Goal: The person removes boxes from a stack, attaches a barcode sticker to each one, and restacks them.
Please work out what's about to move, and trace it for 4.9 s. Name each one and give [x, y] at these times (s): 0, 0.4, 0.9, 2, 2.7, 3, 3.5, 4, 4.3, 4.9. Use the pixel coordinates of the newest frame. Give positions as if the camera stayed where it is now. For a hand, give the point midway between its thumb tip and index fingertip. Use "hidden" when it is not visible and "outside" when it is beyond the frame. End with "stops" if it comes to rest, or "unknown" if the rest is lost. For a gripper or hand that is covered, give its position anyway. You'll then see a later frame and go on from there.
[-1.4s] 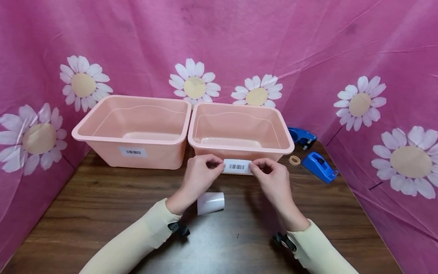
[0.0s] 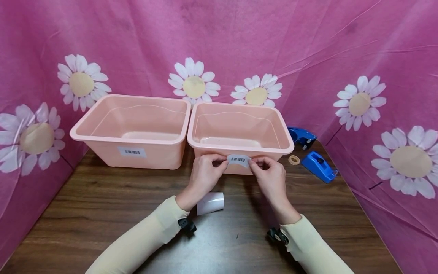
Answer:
left hand: [232, 161] [232, 162] [231, 162] [243, 167] [230, 168] [241, 168] [228, 166] [238, 166] [231, 165] [227, 165]
right hand: [255, 162] [255, 162] [255, 162] [246, 163] [256, 163] [248, 162] [258, 162] [246, 161] [250, 162] [255, 162]

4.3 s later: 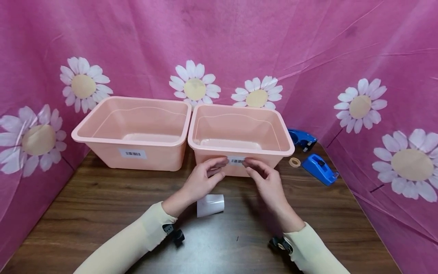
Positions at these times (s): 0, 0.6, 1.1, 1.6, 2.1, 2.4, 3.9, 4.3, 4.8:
left hand: [231, 167] [227, 167] [225, 167] [216, 166] [204, 162] [197, 157] [198, 146] stops
right hand: [251, 164] [255, 164] [256, 164] [260, 167] [271, 168] [281, 166] [296, 145] [293, 146] [291, 145]

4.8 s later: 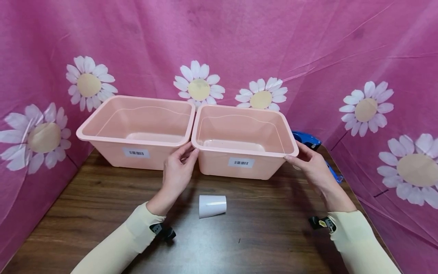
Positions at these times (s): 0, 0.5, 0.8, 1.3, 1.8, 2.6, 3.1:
white barcode sticker: [241, 163] [241, 165] [241, 165] [241, 166] [242, 166] [245, 165] [247, 155]
pink plastic box: [244, 140] [244, 142] [244, 142] [244, 143] [244, 143] [248, 141] [250, 131]
left hand: [199, 146] [200, 146] [200, 147] [200, 147] [199, 147] [178, 157] [93, 150]
right hand: [295, 147] [294, 148] [295, 145] [296, 145] [298, 145] [302, 146] [307, 134]

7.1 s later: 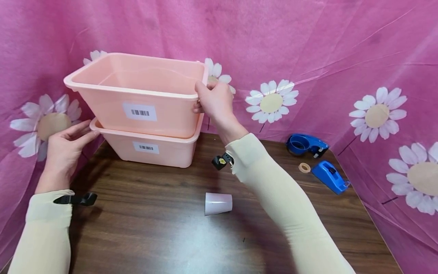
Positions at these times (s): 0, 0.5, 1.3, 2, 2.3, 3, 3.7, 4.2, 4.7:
white barcode sticker: [140, 113] [141, 121] [142, 130] [141, 132] hidden hidden hidden hidden hidden
pink plastic box: [140, 94] [143, 101] [145, 107] [144, 112] [144, 113] [146, 115] [147, 116] [147, 116] hidden
right hand: [201, 89] [198, 99] [195, 109] [199, 109] [197, 111] [197, 116] [198, 118] [199, 119] unknown

